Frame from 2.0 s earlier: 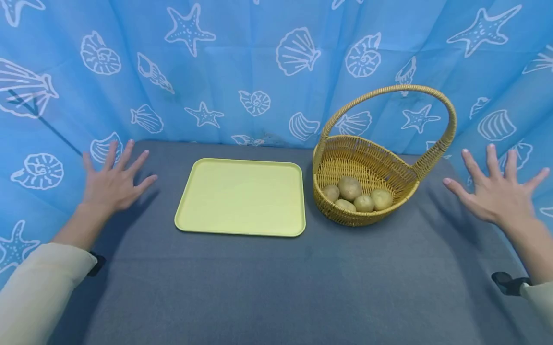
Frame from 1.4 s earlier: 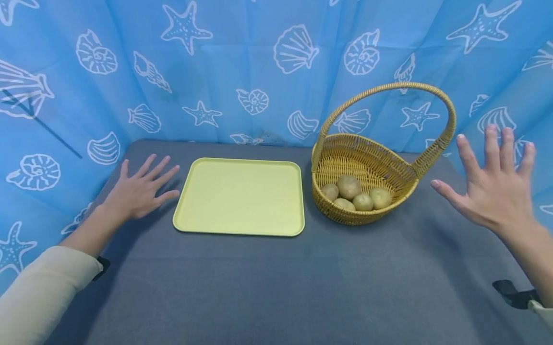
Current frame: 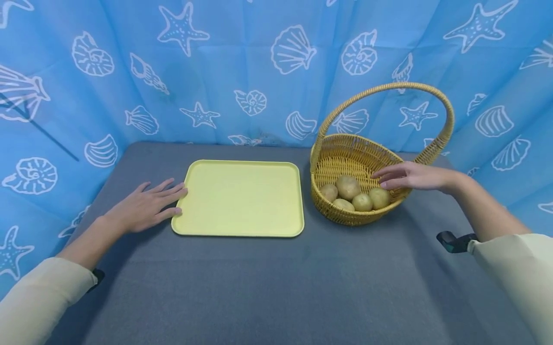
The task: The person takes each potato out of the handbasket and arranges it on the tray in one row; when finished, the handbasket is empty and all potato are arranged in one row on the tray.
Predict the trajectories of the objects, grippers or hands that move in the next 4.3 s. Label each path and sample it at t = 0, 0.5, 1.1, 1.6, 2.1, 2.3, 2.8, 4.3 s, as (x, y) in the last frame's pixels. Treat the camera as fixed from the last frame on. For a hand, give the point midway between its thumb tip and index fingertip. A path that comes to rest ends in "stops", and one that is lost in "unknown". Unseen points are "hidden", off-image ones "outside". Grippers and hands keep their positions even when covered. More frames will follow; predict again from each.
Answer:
yellow potato: (379, 198) (379, 198) (379, 198) (379, 197) (381, 195) (382, 193) (376, 187) (231, 206)
right hand: (382, 181) (379, 180) (378, 185) (380, 192) (380, 191) (381, 187) (377, 179) (235, 199)

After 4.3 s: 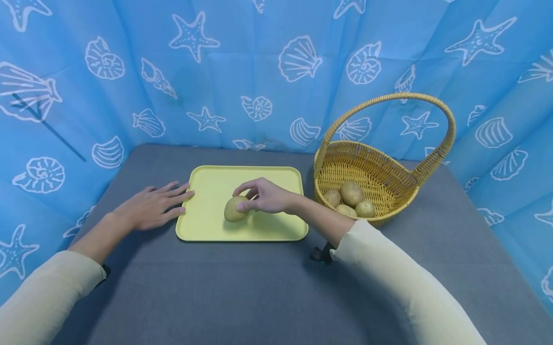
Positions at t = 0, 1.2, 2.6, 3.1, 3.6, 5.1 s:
yellow potato: (236, 209) (192, 225) stops
right hand: (239, 203) (195, 212) (300, 207) (354, 197) (371, 198) (369, 212)

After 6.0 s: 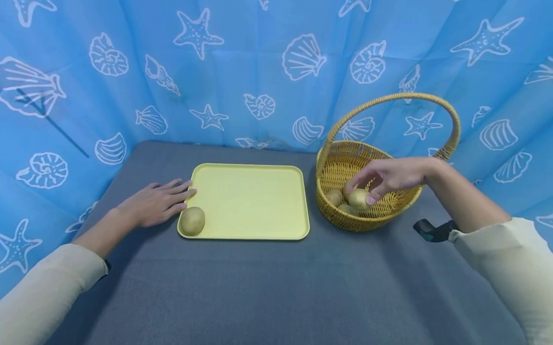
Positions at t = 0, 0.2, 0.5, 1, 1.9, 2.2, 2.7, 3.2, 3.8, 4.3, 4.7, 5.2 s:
small round yellow potato: (360, 199) (348, 204) (320, 208) (267, 219) (217, 225) stops
right hand: (360, 199) (348, 205) (321, 210) (267, 222) (217, 225) (217, 222) (219, 221) (235, 217) (306, 192) (349, 187) (362, 180) (361, 185)

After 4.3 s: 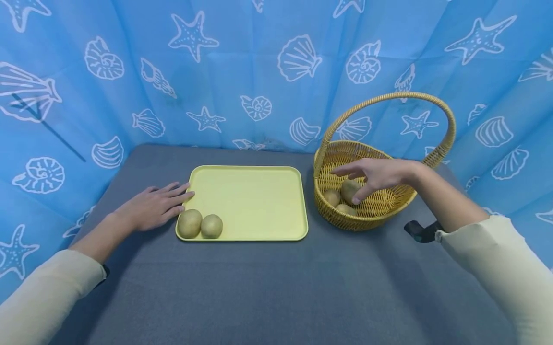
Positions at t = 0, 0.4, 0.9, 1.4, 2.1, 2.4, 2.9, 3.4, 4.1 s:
large brown potato: (351, 193) (351, 193) (351, 193) (349, 190) (349, 191) (349, 192) (347, 187) (326, 189) (266, 209)
right hand: (347, 187) (360, 180) (359, 184) (354, 184) (354, 187) (353, 187) (349, 180) (328, 185) (270, 207)

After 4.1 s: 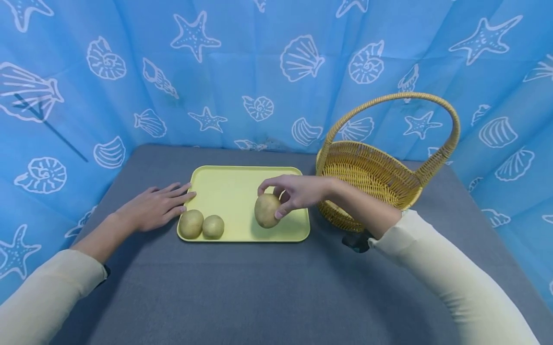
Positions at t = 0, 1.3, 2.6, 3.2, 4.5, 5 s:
large brown potato: (268, 210) (237, 223) stops
right hand: (271, 208) (240, 218) (272, 210) (335, 196) (354, 208) (358, 211)

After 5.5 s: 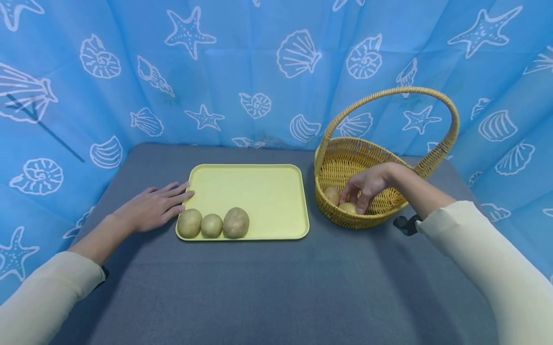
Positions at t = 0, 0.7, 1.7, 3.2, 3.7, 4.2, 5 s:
oval yellow potato: (347, 208) (347, 200) (293, 208) (267, 224) (264, 224) (259, 224) (260, 224)
right hand: (356, 212) (352, 199) (298, 210) (272, 220) (271, 225) (266, 228) (279, 217)

